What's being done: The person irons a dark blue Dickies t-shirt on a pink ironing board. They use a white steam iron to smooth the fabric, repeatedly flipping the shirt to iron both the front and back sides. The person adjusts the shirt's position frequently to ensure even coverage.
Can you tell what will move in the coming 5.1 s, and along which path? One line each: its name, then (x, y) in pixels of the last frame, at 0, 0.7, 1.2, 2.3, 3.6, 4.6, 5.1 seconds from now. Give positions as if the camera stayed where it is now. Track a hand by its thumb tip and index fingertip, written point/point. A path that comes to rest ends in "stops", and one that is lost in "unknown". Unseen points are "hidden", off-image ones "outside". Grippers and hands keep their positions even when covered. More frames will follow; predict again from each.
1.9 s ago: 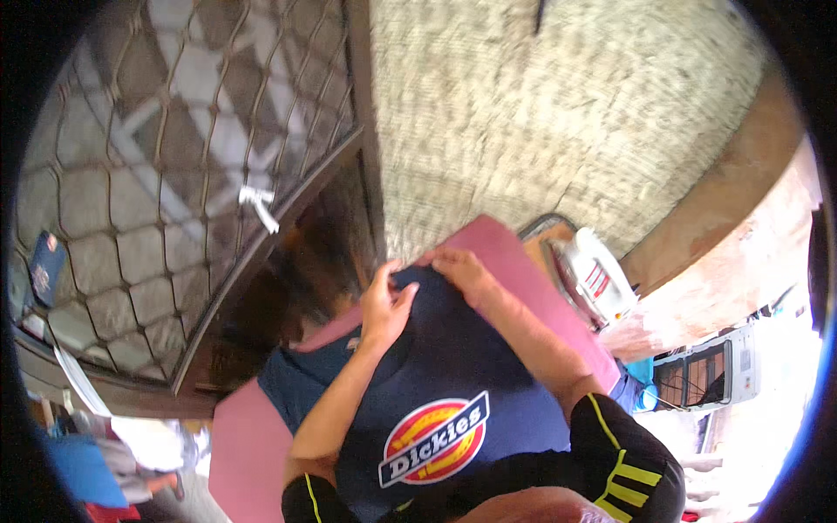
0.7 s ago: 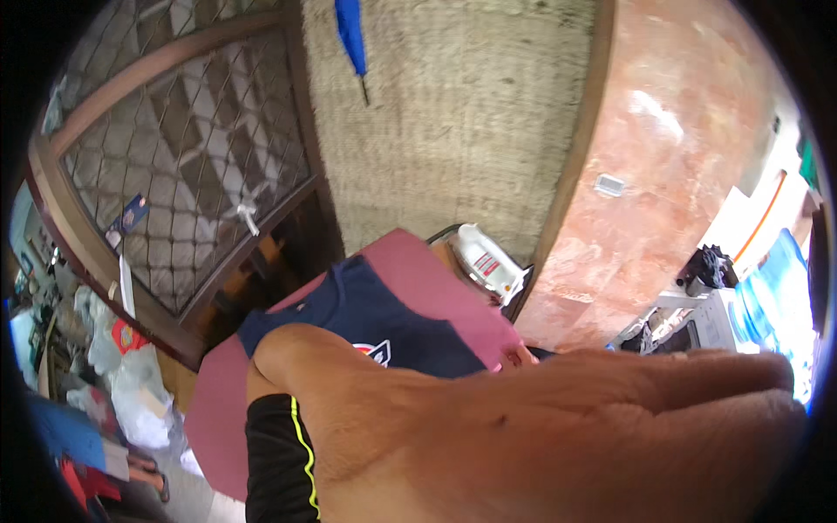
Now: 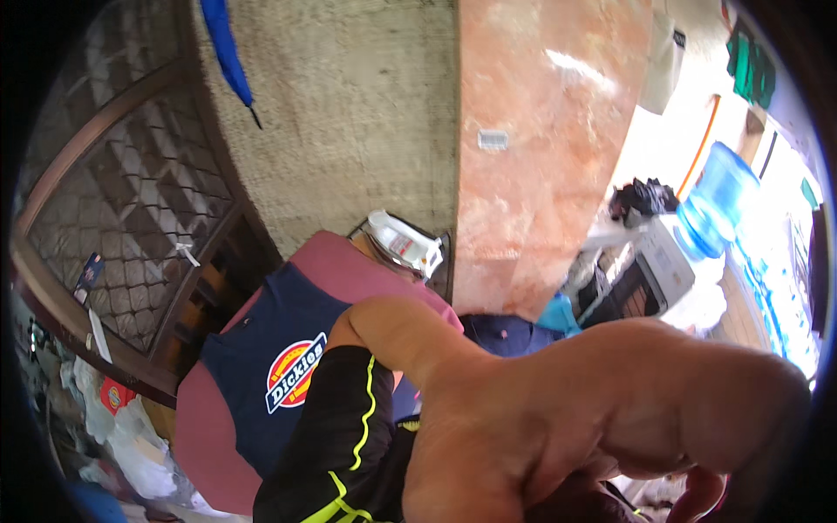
dark blue Dickies tank top: (290, 363) (290, 363) (290, 363) (280, 318) (286, 374) (291, 364) (291, 364)
white steam iron: (403, 245) (403, 245) (403, 245) (403, 245) (403, 245) (406, 243) (391, 268)
left hand: (559, 408)/(577, 386) (575, 478)/(589, 471) (600, 474)/(602, 464) (223, 353)/(232, 312) (230, 451)/(230, 460) (360, 331)/(335, 309) (303, 294)/(283, 281)
right hand: (523, 387)/(524, 382) (538, 451)/(540, 451) (535, 490)/(535, 492) (371, 298)/(372, 292) (369, 298)/(363, 294) (397, 224)/(406, 215) (377, 245)/(380, 236)

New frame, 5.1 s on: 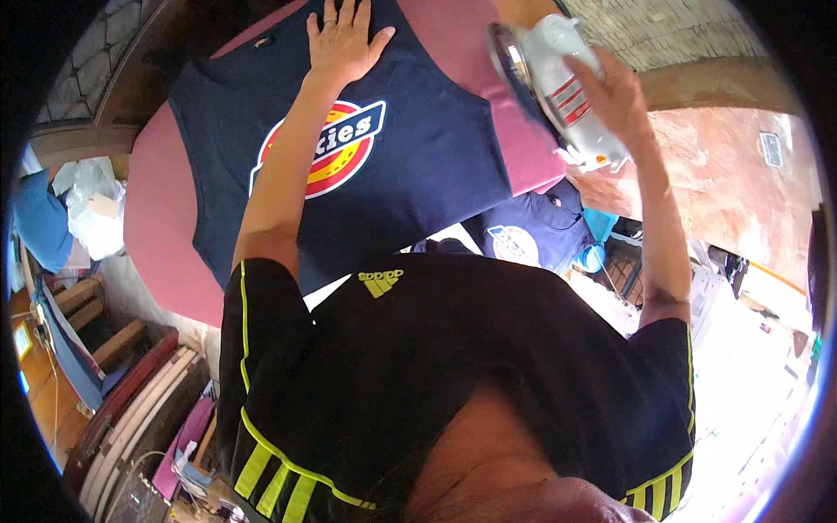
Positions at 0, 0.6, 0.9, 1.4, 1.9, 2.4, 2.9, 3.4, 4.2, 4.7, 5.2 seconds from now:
white steam iron: (560, 99) (430, 65) (408, 21) (407, 31) (410, 46) (332, 45) (276, 71) (246, 87) (216, 86) (211, 99) (203, 188)
left hand: (386, 30)/(362, 0) outside outside outside (294, 53)/(272, 27) (245, 73)/(236, 56) (200, 62)/(192, 63) (204, 60)/(205, 67) (206, 150)/(198, 157) (202, 186)/(194, 198) (205, 250)/(208, 255)
right hand: (567, 60)/(573, 49) (426, 30)/(456, 27) outside outside (392, 14)/outside (322, 35)/(327, 9) (257, 66)/(263, 36) (230, 86)/(229, 59) (169, 78)/(190, 56) (179, 95)/(181, 74) (195, 186)/(180, 171)

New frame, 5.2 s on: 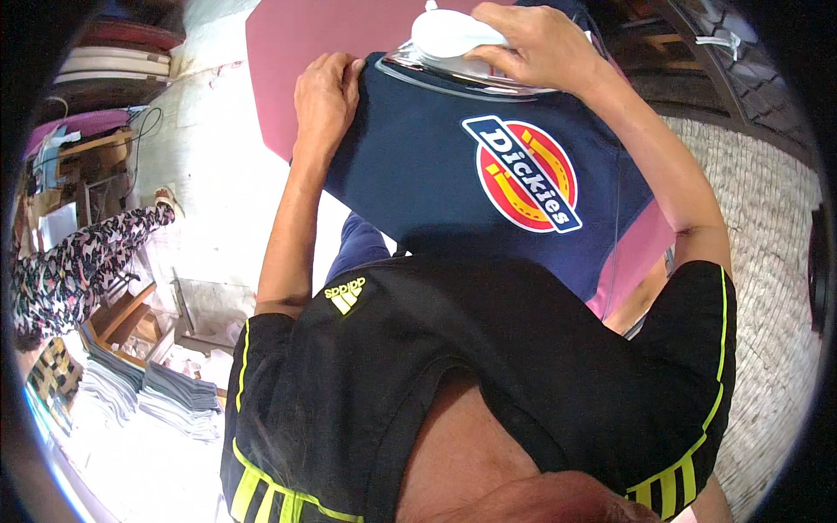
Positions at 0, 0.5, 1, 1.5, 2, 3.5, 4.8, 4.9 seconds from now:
white steam iron: (464, 58) (359, 78) (546, 183) (504, 356) (424, 205) (607, 245) (622, 175) (642, 210)
left hand: (362, 63)/(351, 67) (316, 135)/(301, 140) (339, 120)/(332, 98) (417, 129)/(427, 90) (378, 98)/(404, 84) (523, 113)/(538, 70) (536, 40)/(559, 24) (532, 33)/(556, 22)
right hand: (476, 55)/(493, 31) (342, 75)/(357, 43) (568, 176)/(606, 158) (524, 363)/(545, 363) (425, 203)/(462, 194) (632, 242)/(646, 247) (636, 164)/(651, 162) (660, 200)/(674, 195)

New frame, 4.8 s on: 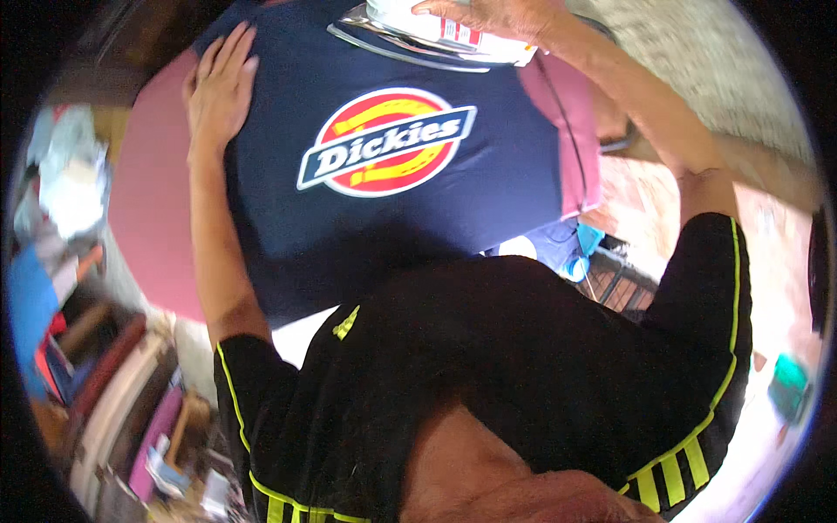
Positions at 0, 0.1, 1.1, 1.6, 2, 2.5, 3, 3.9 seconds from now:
dark blue Dickies tank top: (387, 144) (387, 144) (387, 144) (378, 134) (401, 192) (401, 195) (405, 195) (424, 200)
white steam iron: (438, 31) (491, 30) (614, 85) (625, 100) (625, 100) (625, 100) (625, 100) (615, 102)
left hand: (256, 61)/(249, 30) (249, 61)/(248, 31) (225, 214)/(193, 211) (219, 249)/(218, 259) (242, 310)/(247, 318) (335, 146)/(331, 131) (374, 134)/(365, 113) (492, 67)/(486, 21)
right hand: (430, 11)/outside (486, 4)/outside (628, 55)/(652, 43) (537, 168)/(547, 169) (569, 215)/(574, 200) (424, 96)/(421, 83) (486, 38)/(490, 34) (627, 77)/(628, 78)

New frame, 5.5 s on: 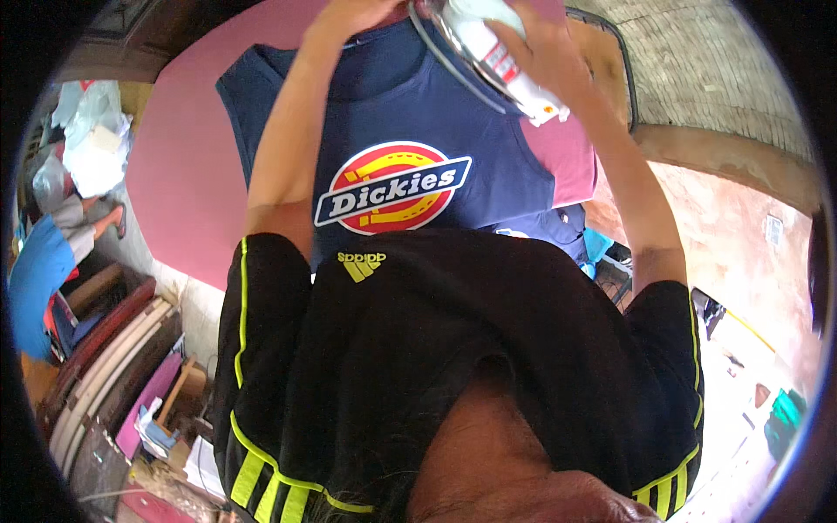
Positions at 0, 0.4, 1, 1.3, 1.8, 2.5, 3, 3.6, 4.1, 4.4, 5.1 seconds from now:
white steam iron: (489, 60) (469, 74) (347, 111) (341, 74) (289, 60) (265, 82) (262, 106) (265, 155) (247, 249) (232, 115) (382, 44)
left hand: outside (245, 68)/(240, 60) (256, 55)/(250, 53) (262, 51)/(256, 45) (235, 73)/(226, 70) (230, 76)/(226, 74) (205, 95)/(207, 91) (235, 251)/(241, 261) (223, 296)/(216, 289) (234, 232)/(225, 223) (288, 65)/(267, 42)
right hand: (496, 36)/(504, 14) (485, 69)/(482, 41) (353, 102)/(363, 72) (325, 58)/(341, 37) (247, 23)/(279, 9) (228, 46)/(256, 25) (243, 85)/(254, 61) (264, 125)/(249, 112) (239, 239)/(220, 217) (203, 91)/(213, 62) (393, 28)/(406, 10)

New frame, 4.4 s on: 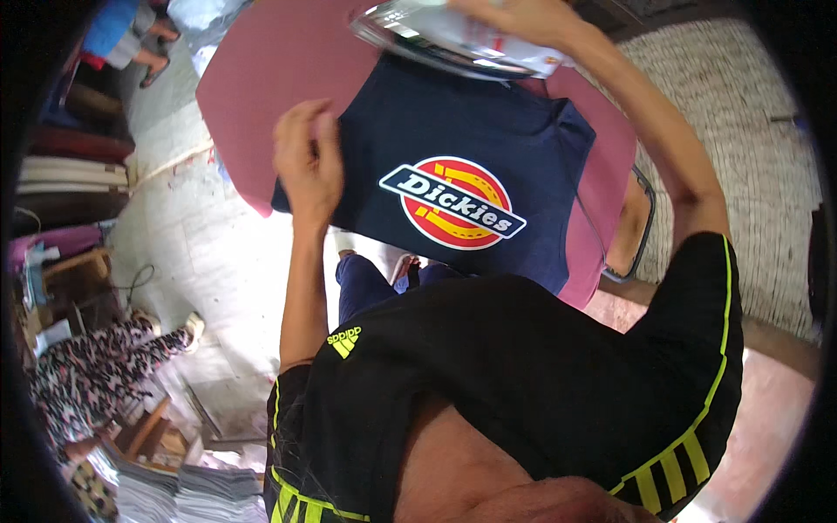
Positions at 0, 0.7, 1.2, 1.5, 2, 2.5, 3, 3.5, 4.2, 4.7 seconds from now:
dark blue Dickies tank top: (455, 183) (455, 183) (455, 183) (455, 183) (455, 183) (455, 183) (455, 183) (447, 193) (447, 191) (461, 384)
white steam iron: (458, 39) (549, 94) (533, 82) (538, 90) (513, 115) (621, 217) (643, 256) (640, 242) (633, 260) hidden
left hand: (327, 118)/(324, 106) (450, 61)/(451, 34) (441, 55)/(443, 23) (443, 56)/(444, 26) (442, 53)/(442, 25) (438, 51)/(440, 22) (364, 99)/(353, 67) (293, 174)/(268, 158) (283, 218)/(271, 182) (339, 256)/(361, 235)
right hand: (452, 9)/(463, 4) (547, 98)/(555, 95) (533, 88)/(541, 80) (542, 105)/(552, 101) (518, 144)/(532, 129) (629, 206)/(640, 203) (656, 238)/(650, 250) (654, 229)/(673, 229) (538, 304)/(531, 305) (511, 483)/(515, 477)

